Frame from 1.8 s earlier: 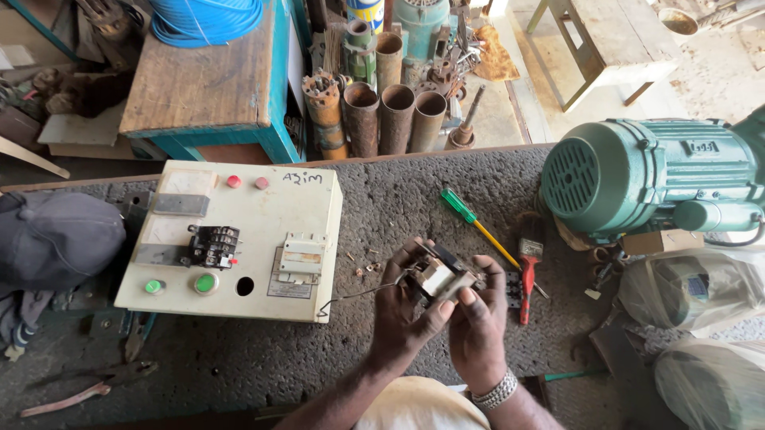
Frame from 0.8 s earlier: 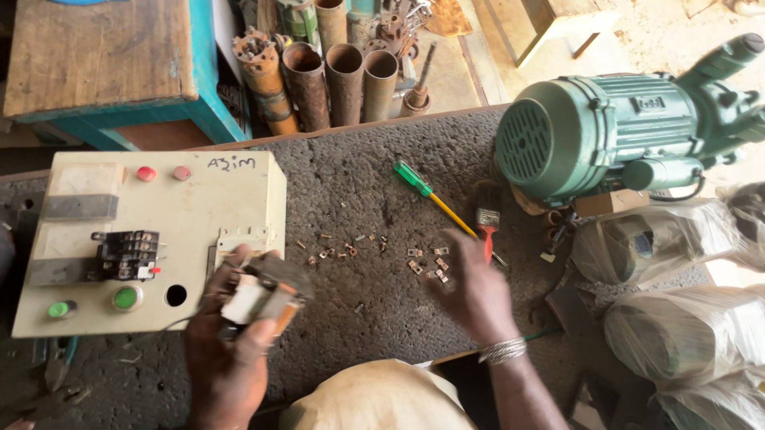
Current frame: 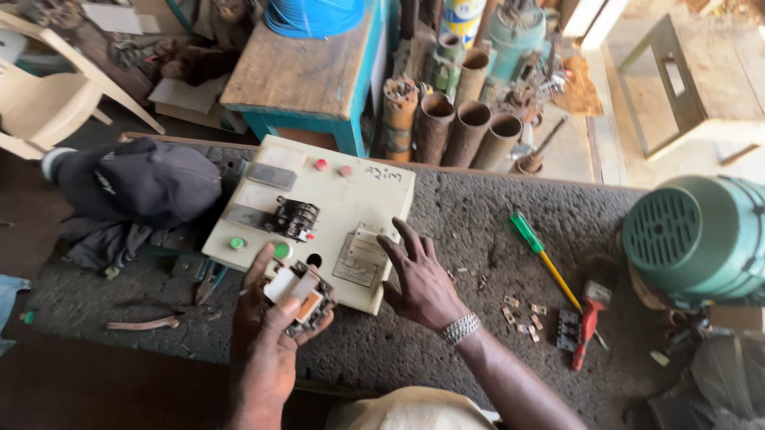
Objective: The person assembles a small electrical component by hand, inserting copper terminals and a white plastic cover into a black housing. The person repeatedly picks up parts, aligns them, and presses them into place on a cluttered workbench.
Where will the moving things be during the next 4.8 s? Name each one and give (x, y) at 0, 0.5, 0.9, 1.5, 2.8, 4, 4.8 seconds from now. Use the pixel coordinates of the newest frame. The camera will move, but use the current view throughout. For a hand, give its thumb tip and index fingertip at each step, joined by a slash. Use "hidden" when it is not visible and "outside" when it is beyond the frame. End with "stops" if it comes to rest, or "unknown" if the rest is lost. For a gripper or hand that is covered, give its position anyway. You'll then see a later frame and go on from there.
black contactor housing with wire: (299, 295) (342, 309) (451, 303) (477, 309) (455, 323) (448, 312) (485, 335)
white plastic cover plate: (371, 245) (445, 263) (553, 315) (510, 328) (481, 321) (477, 326) (494, 366)
left hand: (294, 301)/(271, 248) (339, 317)/(333, 265) (452, 315)/(453, 264) (472, 299)/(478, 267) (457, 296)/(465, 263) (473, 338)/(465, 270) (490, 361)/(518, 323)
right hand: (389, 289)/(383, 237) (449, 275)/(453, 255) (568, 324)/(570, 299) (532, 332)/(530, 307) (499, 323)/(501, 296) (496, 329)/(498, 301) (486, 348)/(519, 280)

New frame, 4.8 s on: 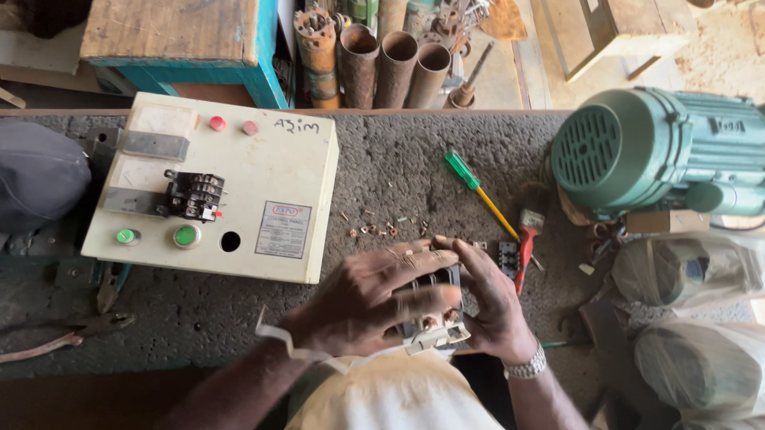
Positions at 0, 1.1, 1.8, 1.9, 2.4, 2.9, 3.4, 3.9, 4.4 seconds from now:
black contactor housing with wire: (430, 305) (452, 313) (448, 300) (447, 298) (447, 296) (445, 301) (447, 300) (447, 278) (410, 262)
white plastic cover plate: (438, 339) (466, 346) (447, 347) (446, 345) (442, 345) (447, 344) (446, 345) (458, 320) (443, 277)
left hand: (438, 328)/(458, 291) (457, 356)/(489, 376) (448, 345)/(482, 332) (446, 341)/(479, 328) (446, 339)/(478, 324) (449, 342)/(484, 332) (448, 339)/(485, 329) (464, 317)/(450, 231) (440, 280)/(422, 236)
right hand: (434, 315)/(458, 242) (440, 323)/(553, 276) (451, 320)/(545, 251) (450, 321)/(542, 246) (447, 318)/(540, 246) (453, 321)/(541, 249) (452, 322)/(541, 247) (461, 319)/(512, 216) (441, 321)/(470, 241)

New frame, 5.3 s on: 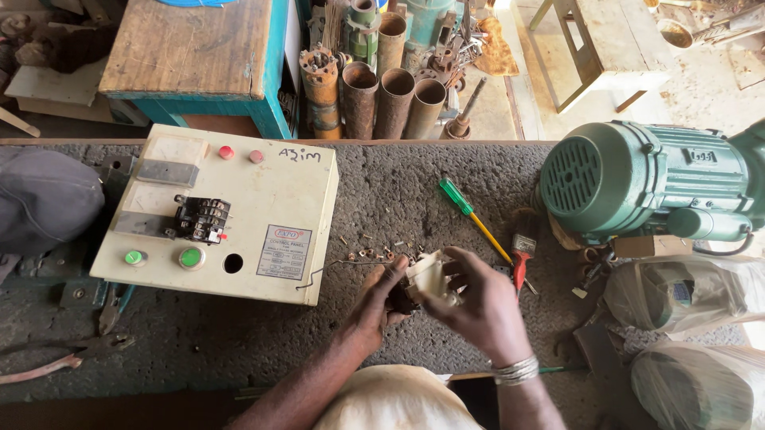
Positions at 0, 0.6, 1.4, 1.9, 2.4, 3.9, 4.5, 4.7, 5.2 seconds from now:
black contactor housing with wire: (404, 293) (416, 290) (397, 292) (399, 293) (395, 287) (395, 289) (412, 291) (417, 292) (440, 306)
white plastic cover plate: (430, 278) (492, 271) (417, 288) (418, 286) (422, 290) (416, 307) (422, 323) (419, 324) (410, 346)
left hand: (399, 264)/(402, 269) (396, 262)/(407, 269) (376, 257)/(400, 265) (402, 276)/(399, 263) (419, 303)/(403, 260) (412, 315)/(401, 257) (418, 333)/(406, 246) (420, 341)/(411, 238) (415, 315)/(407, 301)
right hand: (423, 301)/(446, 249) (511, 271)/(505, 249) (440, 299)/(434, 302) (441, 302)/(433, 301) (437, 309)/(432, 308) (434, 308)/(430, 266) (438, 332)/(437, 250) (442, 340)/(467, 259) (438, 342)/(520, 349)

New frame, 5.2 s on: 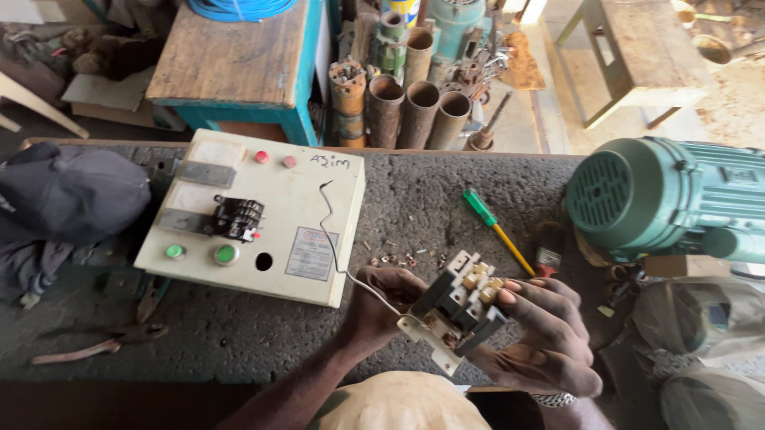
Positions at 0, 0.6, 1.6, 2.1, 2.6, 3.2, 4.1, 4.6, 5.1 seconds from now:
black contactor housing with wire: (460, 305) (463, 294) (416, 298) (402, 302) (410, 303) (410, 302) (415, 299) (419, 298) (422, 299)
white plastic cover plate: (429, 343) (422, 311) (403, 280) (431, 286) (430, 276) (427, 274) (415, 271) (419, 270) (421, 271)
left hand: (434, 314)/(427, 300) (407, 321)/(427, 303) (403, 310)/(408, 285) (383, 315)/(400, 279) (398, 329)/(403, 276) (397, 319)/(406, 276) (397, 296)/(409, 269) (403, 296)/(409, 257) (407, 297)/(410, 253)
right hand: (458, 338)/(541, 346) (466, 326)/(498, 348) (433, 348)/(431, 352) (442, 338)/(472, 261) (434, 338)/(435, 281) (431, 334)/(430, 281) (426, 332)/(431, 279) (427, 331)/(432, 282) (428, 331)/(436, 284)

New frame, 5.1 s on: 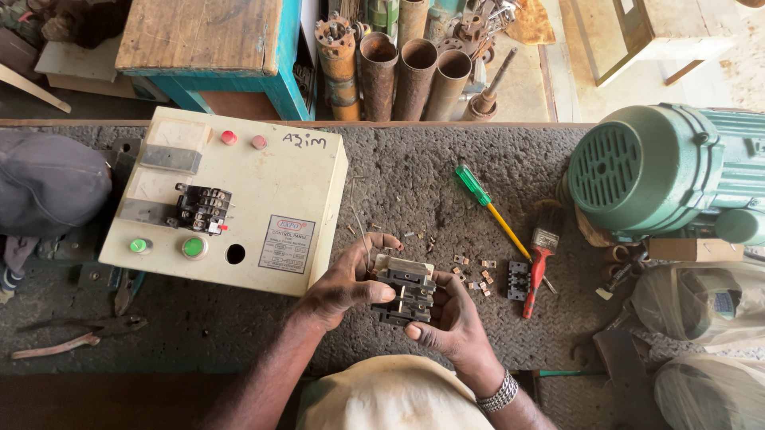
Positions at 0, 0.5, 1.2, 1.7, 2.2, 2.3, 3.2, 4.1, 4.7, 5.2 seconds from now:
black contactor housing with wire: (404, 295) (407, 298) (394, 295) (393, 297) (390, 301) (389, 302) (391, 307) (392, 309) (393, 317) (404, 331)
white plastic cover plate: (404, 265) (408, 272) (410, 325) (407, 332) (402, 337) (401, 338) (401, 340) (401, 344) (405, 354) (389, 295)
left hand: (386, 296)/(394, 244) (386, 297)/(394, 233) (379, 275)/(428, 250) (380, 273)/(435, 259) (378, 275)/(436, 265) (377, 278)/(436, 266) (378, 283)/(436, 273) (380, 288)/(436, 274) (381, 302)/(435, 271) (400, 324)/(433, 266)
right hand: (408, 331)/(422, 276) (407, 334)/(422, 281) (417, 354)/(408, 293) (432, 371)/(404, 301) (431, 373)/(399, 303) (431, 374)/(397, 304) (431, 369)/(400, 302) (430, 374)/(397, 305) (429, 343)/(419, 306) (426, 337)/(412, 307)

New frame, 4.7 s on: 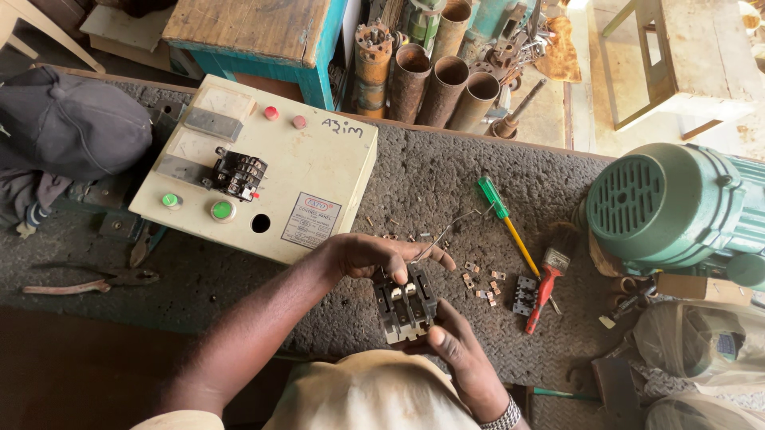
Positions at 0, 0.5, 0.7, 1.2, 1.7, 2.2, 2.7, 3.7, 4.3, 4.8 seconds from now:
black contactor housing with wire: (404, 303) (411, 321) (422, 319) (443, 307) (440, 294) (434, 289) (432, 289) (430, 294) (420, 291) (416, 289)
white plastic cover plate: (411, 340) (401, 284) (423, 279) (437, 270) (441, 259) (434, 257) (430, 261) (427, 264) (418, 268) (411, 260)
left hand: (397, 284)/(449, 267) (410, 311)/(446, 263) (418, 326)/(446, 245) (452, 320)/(435, 211) (454, 323)/(447, 263) (444, 310)/(444, 265) (445, 308)/(445, 273) (432, 317)/(436, 278) (420, 287)/(421, 283) (420, 299)/(415, 282)
right hand: (437, 331)/(427, 299) (434, 327)/(420, 301) (446, 339)/(426, 306) (462, 336)/(445, 292) (460, 331)/(451, 289) (452, 326)/(442, 285) (451, 325)/(442, 286) (453, 326)/(442, 288) (431, 304)/(445, 292) (430, 312)/(442, 299)

